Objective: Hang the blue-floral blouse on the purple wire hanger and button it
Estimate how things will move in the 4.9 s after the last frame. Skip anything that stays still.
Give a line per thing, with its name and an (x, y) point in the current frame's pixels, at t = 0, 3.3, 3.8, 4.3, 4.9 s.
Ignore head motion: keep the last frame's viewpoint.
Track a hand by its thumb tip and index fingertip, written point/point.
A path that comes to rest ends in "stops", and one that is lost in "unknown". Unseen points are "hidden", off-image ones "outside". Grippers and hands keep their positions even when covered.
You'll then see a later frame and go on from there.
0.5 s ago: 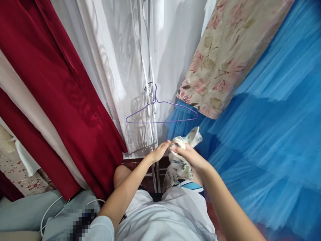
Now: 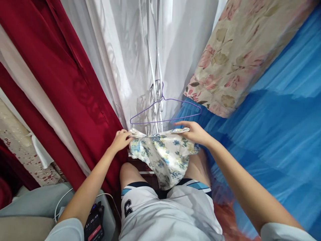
blue-floral blouse: (163, 154) hidden hidden (154, 147) (157, 142)
purple wire hanger: (164, 109) hidden hidden (152, 108) (152, 108)
right hand: (177, 132)/(175, 126) (201, 190)/(173, 176) (176, 191)/(164, 183) (162, 155)/(163, 156) (160, 153)/(160, 160)

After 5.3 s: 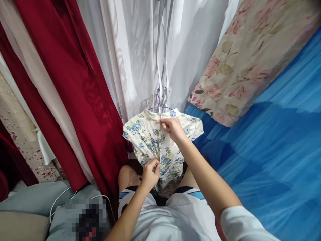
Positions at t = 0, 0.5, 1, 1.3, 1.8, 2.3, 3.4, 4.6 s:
blue-floral blouse: (160, 147) (160, 150) (157, 143) (167, 151) (173, 172) (182, 148) (161, 146) (160, 153)
purple wire hanger: (160, 108) (160, 108) (160, 108) (160, 108) (160, 108) (160, 108) (160, 108) (174, 118)
left hand: (162, 166)/(162, 169) (159, 120)/(161, 120) (122, 120)/(125, 121) (140, 137)/(142, 141) (179, 150)/(181, 146) (166, 146)/(168, 149) (135, 112)/(135, 110) (145, 130)/(154, 130)
right hand: (162, 119)/(159, 122) (163, 122)/(163, 129) (161, 139)/(161, 146) (173, 147)/(173, 154) (176, 155)/(174, 157) (191, 118)/(191, 117) (188, 122)/(187, 123) (190, 140)/(195, 124)

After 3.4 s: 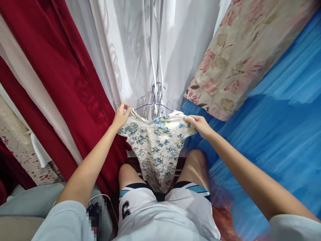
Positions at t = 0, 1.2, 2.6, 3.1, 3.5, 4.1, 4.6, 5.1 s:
blue-floral blouse: (158, 144) (157, 151) (161, 146) (162, 145) (168, 138) (163, 138) (165, 146) (163, 139)
purple wire hanger: (154, 110) (169, 115) (168, 111) stops
left hand: (131, 110)/(131, 108) (141, 129)/(151, 128) (149, 162)/(147, 158) (150, 165)/(138, 157) (165, 160)/(168, 161) (168, 164)/(172, 165) (166, 119)/(167, 118) (126, 119)/(127, 120)
right hand: (184, 119)/(184, 120) (187, 137)/(191, 120) (163, 148)/(165, 152) (166, 156)/(167, 163) (166, 146)/(167, 153) (168, 118)/(169, 124) (169, 117)/(170, 122) (165, 142)/(168, 146)

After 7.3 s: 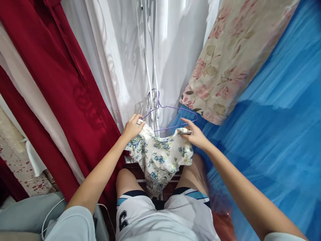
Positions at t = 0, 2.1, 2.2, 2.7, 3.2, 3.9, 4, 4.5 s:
blue-floral blouse: (158, 155) hidden hidden hidden (148, 154) (154, 147) (157, 147) (155, 144)
purple wire hanger: (162, 116) hidden hidden hidden (146, 118) stops
right hand: (181, 134)/(181, 119) (172, 221)/(163, 186) (172, 219)/(161, 187) (168, 203)/(160, 184) (158, 162)/(159, 164) (159, 170)/(161, 175) (158, 166)/(160, 170) (153, 117)/(154, 120)

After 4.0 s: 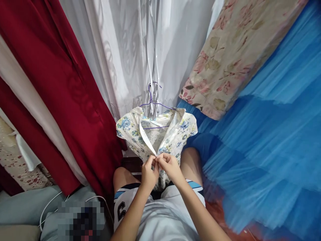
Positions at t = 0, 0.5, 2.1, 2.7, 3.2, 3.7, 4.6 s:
blue-floral blouse: (156, 141) (155, 138) (153, 150) (170, 168) (170, 140) (156, 141) (155, 142)
purple wire hanger: (154, 112) (154, 112) (154, 112) (154, 112) (154, 112) (154, 112) (138, 102)
left hand: (159, 162)/(159, 164) (162, 166)/(162, 167) (123, 127)/(126, 130) (170, 160)/(172, 159) (144, 140)/(139, 145) (122, 122)/(124, 121) (128, 112)/(130, 110)
right hand: (158, 159)/(159, 164) (154, 110)/(155, 114) (162, 147)/(160, 148) (174, 152)/(173, 156) (175, 106)/(176, 110) (169, 113)/(168, 115) unknown

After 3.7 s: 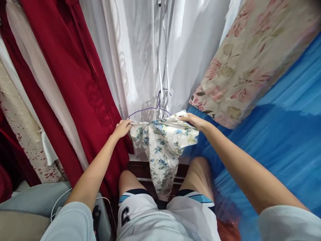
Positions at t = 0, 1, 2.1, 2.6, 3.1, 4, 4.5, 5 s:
blue-floral blouse: (163, 147) (162, 148) (163, 146) (163, 151) (164, 150) (168, 150) (170, 149) (170, 147)
purple wire hanger: (157, 114) (148, 108) (171, 114) stops
left hand: (131, 126)/(133, 125) (138, 117)/(139, 115) (138, 136)/(142, 134) (149, 155)/(145, 150) (152, 164)/(142, 158) (164, 130)/(165, 122) (159, 116)/(160, 118) (134, 131)/(135, 134)

